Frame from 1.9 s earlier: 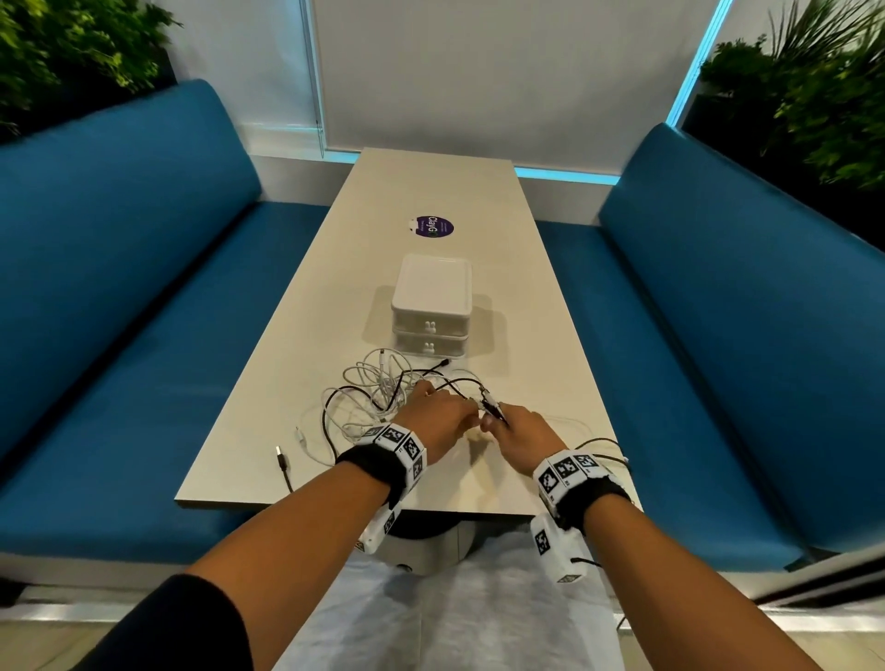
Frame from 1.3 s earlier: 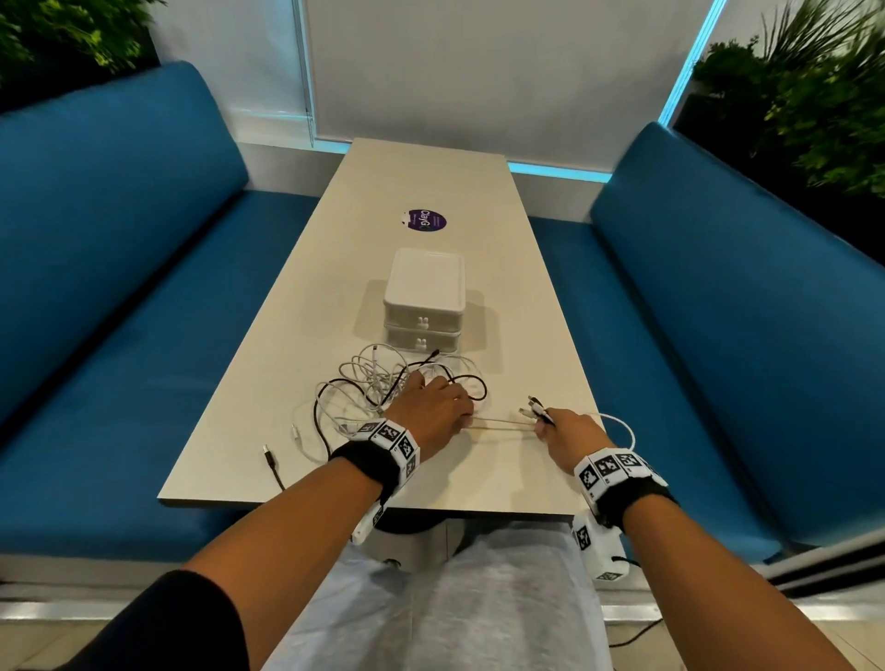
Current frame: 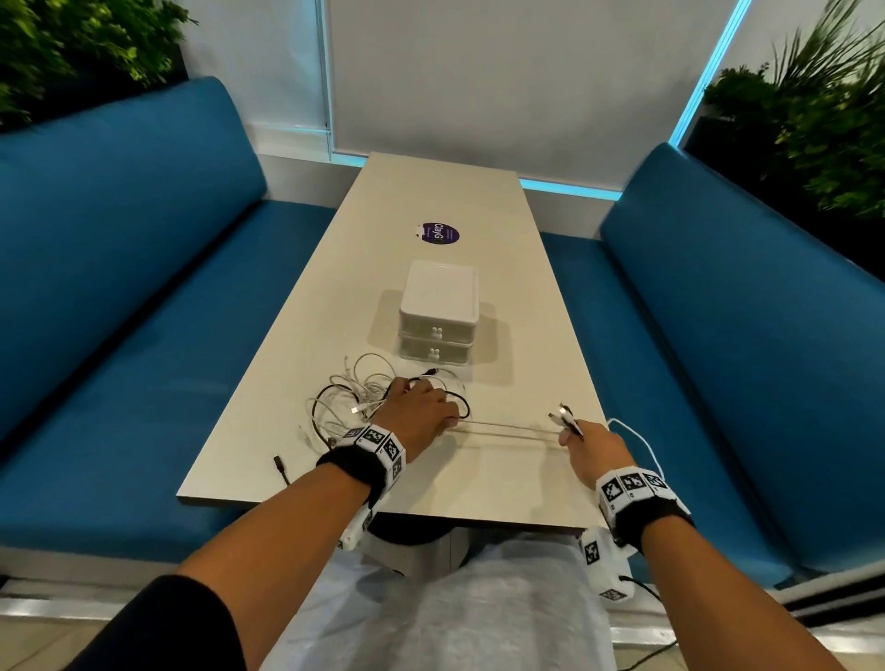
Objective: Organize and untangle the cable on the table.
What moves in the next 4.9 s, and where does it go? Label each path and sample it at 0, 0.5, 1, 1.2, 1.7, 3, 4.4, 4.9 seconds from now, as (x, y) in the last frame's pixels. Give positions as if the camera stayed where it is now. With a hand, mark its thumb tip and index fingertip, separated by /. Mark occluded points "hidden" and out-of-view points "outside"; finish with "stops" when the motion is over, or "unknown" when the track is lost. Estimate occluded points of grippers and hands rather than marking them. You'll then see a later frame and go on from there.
bunch of black and white cables: (568, 421) (497, 410) (534, 428) (588, 432) (538, 396) (530, 380) (524, 358) (511, 358)
black USB cable: (353, 393) (353, 393) (353, 393) (353, 393) (353, 393) (446, 399) (481, 382) (485, 418)
left hand: (448, 415)/(452, 418) (478, 417)/(477, 431) (478, 430)/(487, 420) (466, 416)/(473, 411) (430, 379)/(430, 367) (433, 391)/(443, 398) (458, 349)/(444, 371) (466, 398)/(466, 407)
right hand: (572, 434)/(561, 445) (493, 421)/(492, 420) (540, 436)/(543, 446) (619, 449)/(619, 451) (542, 413)/(527, 416) (522, 387)/(512, 411) (513, 368)/(501, 381) (492, 368)/(490, 378)

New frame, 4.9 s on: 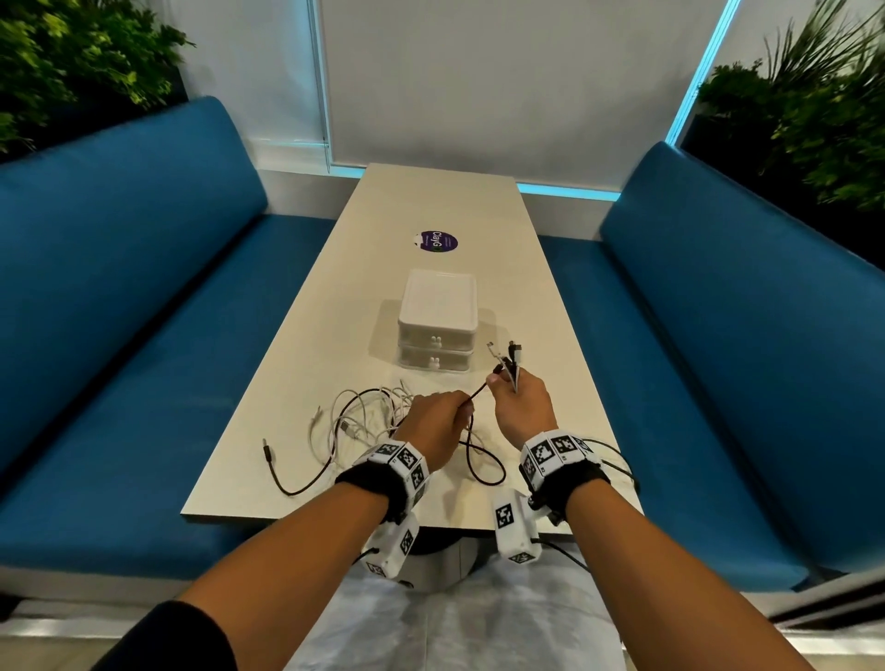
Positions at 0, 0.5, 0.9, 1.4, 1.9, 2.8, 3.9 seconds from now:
bunch of black and white cables: (510, 365) (510, 379) (546, 382) (473, 396) (528, 407) (511, 414) (495, 409)
black USB cable: (467, 436) (470, 419) (473, 421) (476, 446) (477, 431) (475, 427) (484, 425)
left hand: (466, 406)/(467, 415) (468, 416)/(462, 424) (456, 424)/(451, 430) (456, 441)/(453, 447) (451, 425)/(449, 422) (455, 428)/(450, 432) (474, 432)/(466, 436)
right hand: (491, 376)/(490, 386) (511, 391)/(505, 406) (545, 395)/(538, 407) (469, 410)/(464, 426) (537, 419)/(546, 422) (527, 426)/(531, 420) (495, 423)/(507, 421)

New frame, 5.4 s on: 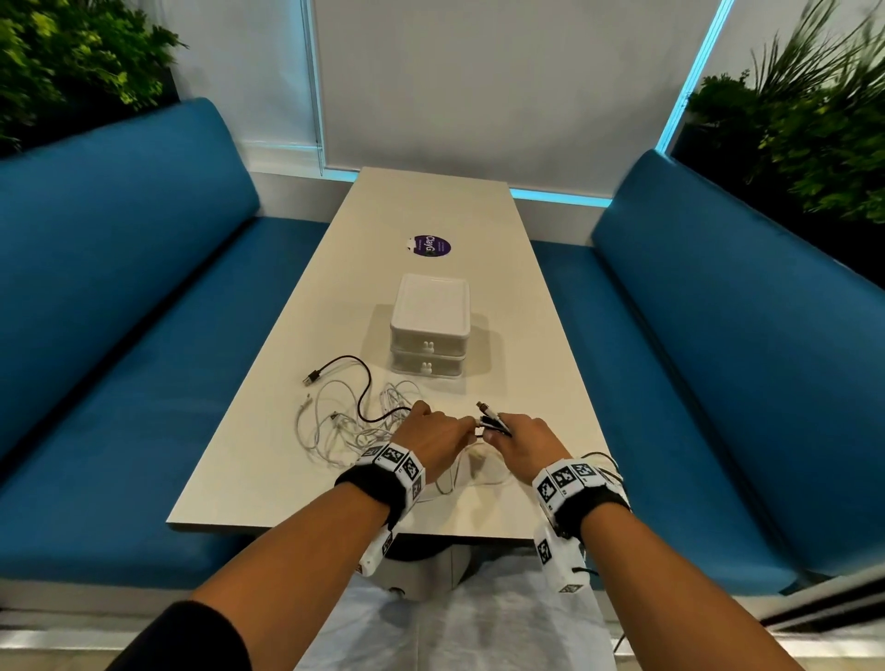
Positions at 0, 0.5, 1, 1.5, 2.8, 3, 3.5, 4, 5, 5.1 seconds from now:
bunch of black and white cables: (492, 419) (535, 417) (492, 411) (526, 416) (532, 403) (498, 408) (477, 414) (492, 412) (515, 410) (519, 407)
black USB cable: (478, 427) (480, 433) (474, 433) (482, 427) (495, 417) (517, 398) (545, 418) (565, 425) (493, 419) (495, 417)
left hand: (467, 428)/(459, 432) (439, 434)/(448, 439) (442, 438)/(449, 439) (433, 429)/(437, 436) (447, 426)/(442, 430) (446, 426)/(441, 429) (455, 425)/(445, 429) (442, 417)/(444, 416) (421, 428)/(447, 413) (420, 421)/(438, 411)
right hand: (488, 432)/(489, 434) (541, 427)/(548, 436) (492, 426)/(494, 423) (528, 426)/(532, 435) (531, 413)/(536, 420) (496, 418)/(490, 399) (477, 425)/(485, 430) (496, 418)/(505, 426) (519, 419)/(524, 423) (523, 417)/(528, 420)

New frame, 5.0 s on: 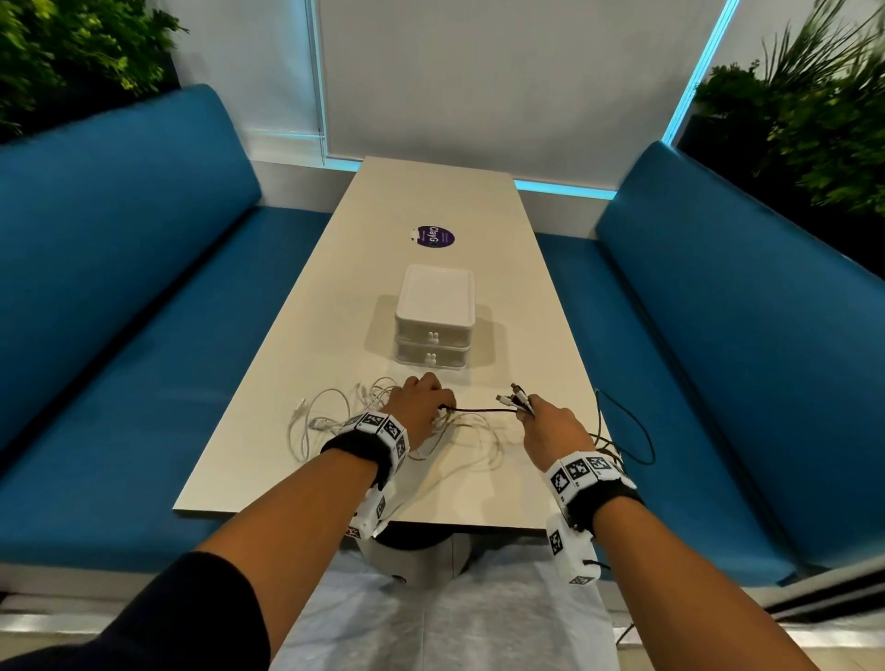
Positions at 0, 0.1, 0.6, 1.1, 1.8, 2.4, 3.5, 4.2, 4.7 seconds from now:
bunch of black and white cables: (520, 401) (524, 398) (553, 391) (576, 398) (511, 416) (550, 390) (540, 403) (474, 408) (548, 406)
black USB cable: (498, 410) (499, 408) (528, 398) (611, 412) (595, 396) (589, 387) (589, 381) (601, 387) (588, 378)
white charging cable: (449, 470) (449, 470) (449, 470) (449, 470) (457, 481) (476, 391) (493, 436) (483, 457) (503, 447)
left hand: (425, 418)/(452, 404) (424, 411)/(443, 401) (399, 405)/(409, 385) (411, 394)/(419, 370) (443, 452)/(442, 446) (439, 394)/(435, 397) (458, 430)/(443, 432) (475, 448)/(463, 448) (451, 432)/(442, 435)
right hand: (523, 410)/(528, 414) (527, 408)/(532, 411) (557, 403)/(560, 410) (587, 420)/(604, 406) (520, 429)/(511, 442) (552, 408)/(538, 413) (538, 413)/(543, 423) (472, 423)/(473, 442) (559, 424)/(564, 426)

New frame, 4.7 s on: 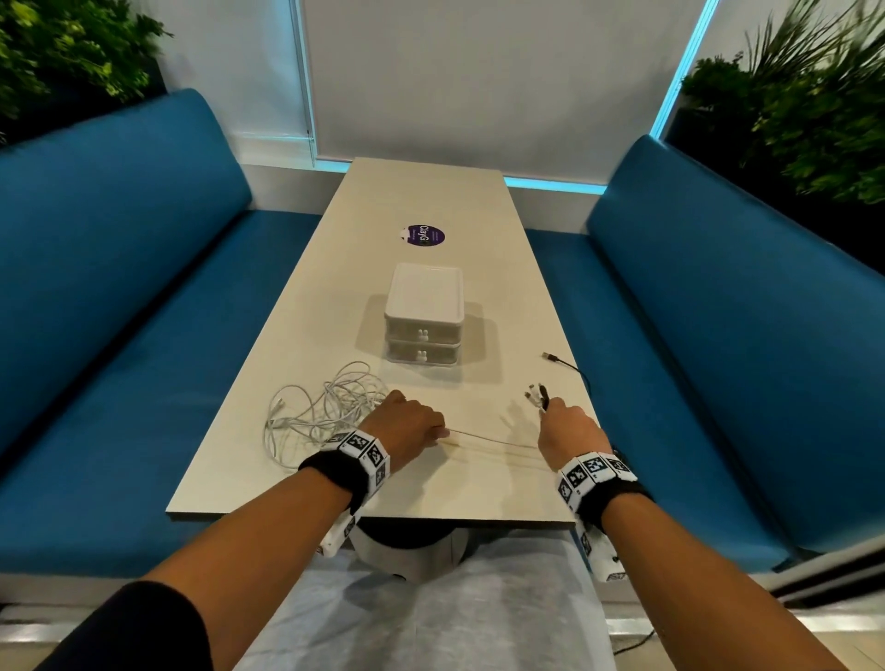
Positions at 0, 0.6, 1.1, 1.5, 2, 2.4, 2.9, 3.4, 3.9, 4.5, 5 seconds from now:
bunch of black and white cables: (538, 398) (479, 398) (520, 406) (544, 405) (488, 387) (510, 413) (546, 389) (486, 409) (515, 392) (512, 420) (534, 391)
black USB cable: (577, 369) (590, 376) (582, 374) (583, 374) (587, 375) (582, 373) (590, 383) (595, 383) (591, 383) (591, 385) (602, 397)
tangle of white cables: (329, 414) (329, 414) (329, 414) (329, 414) (329, 414) (329, 414) (329, 414) (329, 414) (329, 414) (329, 414) (350, 418)
white charging cable: (489, 439) (473, 424) (483, 414) (488, 412) (473, 412) (473, 421) (488, 412) (470, 419) (486, 409) (619, 418) (635, 460)
left hand: (443, 427)/(434, 431) (454, 423)/(461, 420) (447, 405)/(436, 411) (434, 404)/(437, 410) (460, 411)/(456, 417) (442, 410)/(430, 420) (434, 404)/(424, 407) (457, 422)/(453, 417) (453, 417)/(441, 418) (455, 414)/(452, 400) (372, 396)/(371, 386)
right hand: (549, 415)/(554, 418) (478, 407)/(476, 416) (533, 424)/(534, 424) (555, 426)/(557, 424) (489, 404)/(483, 407) (513, 424)/(520, 432) (550, 399)/(552, 410) (480, 422)/(474, 431) (515, 402)/(521, 405) (534, 430)/(534, 432) (533, 401)/(523, 425)

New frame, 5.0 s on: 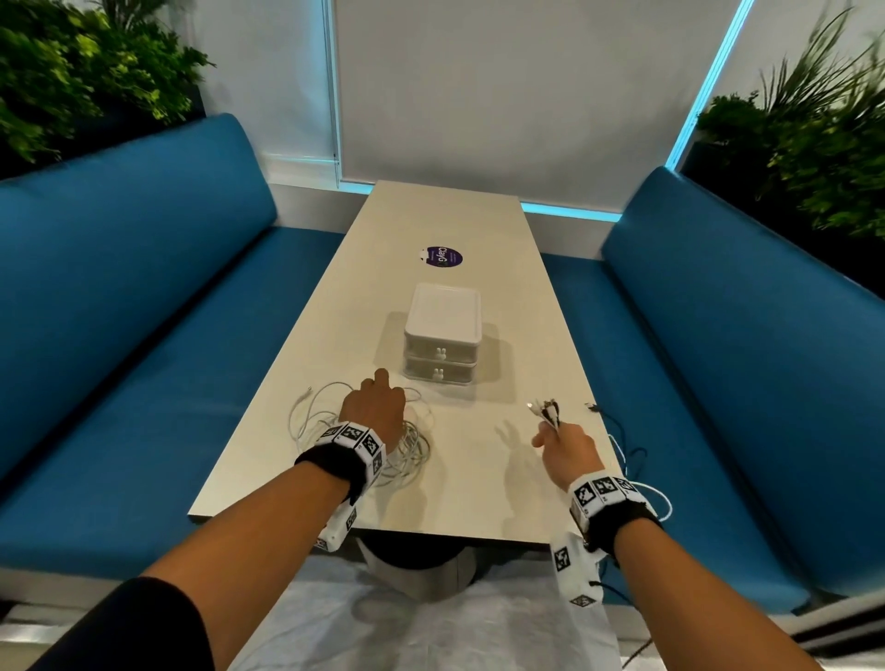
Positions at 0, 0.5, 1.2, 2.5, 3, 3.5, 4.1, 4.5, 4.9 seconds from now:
bunch of black and white cables: (549, 414) (515, 424) (509, 431) (503, 417) (499, 421) (539, 404) (462, 425) (527, 425) (505, 411)
black USB cable: (617, 423) (614, 429) (618, 432) (606, 439) (609, 442) (616, 446) (601, 437) (605, 453) (609, 469)
tangle of white cables: (371, 432) (369, 428) (359, 422) (358, 420) (369, 420) (361, 417) (365, 422) (348, 406) (361, 423)
white charging cable: (650, 488) (629, 477) (632, 483) (629, 473) (630, 475) (630, 483) (623, 459) (633, 457) (629, 473)
left hand: (390, 412)/(389, 402) (425, 399)/(426, 399) (441, 431)/(459, 424) (446, 440)/(451, 418) (469, 456)/(468, 454) (442, 439)/(446, 444) (452, 450)/(445, 456) (422, 426)/(426, 427) (435, 448)/(438, 449)
right hand: (548, 424)/(537, 447) (517, 444)/(508, 453) (507, 446)/(502, 451) (487, 431)/(487, 442) (495, 435)/(486, 447) (528, 412)/(518, 430) (463, 441)/(464, 456) (541, 441)/(543, 442) (504, 427)/(505, 436)

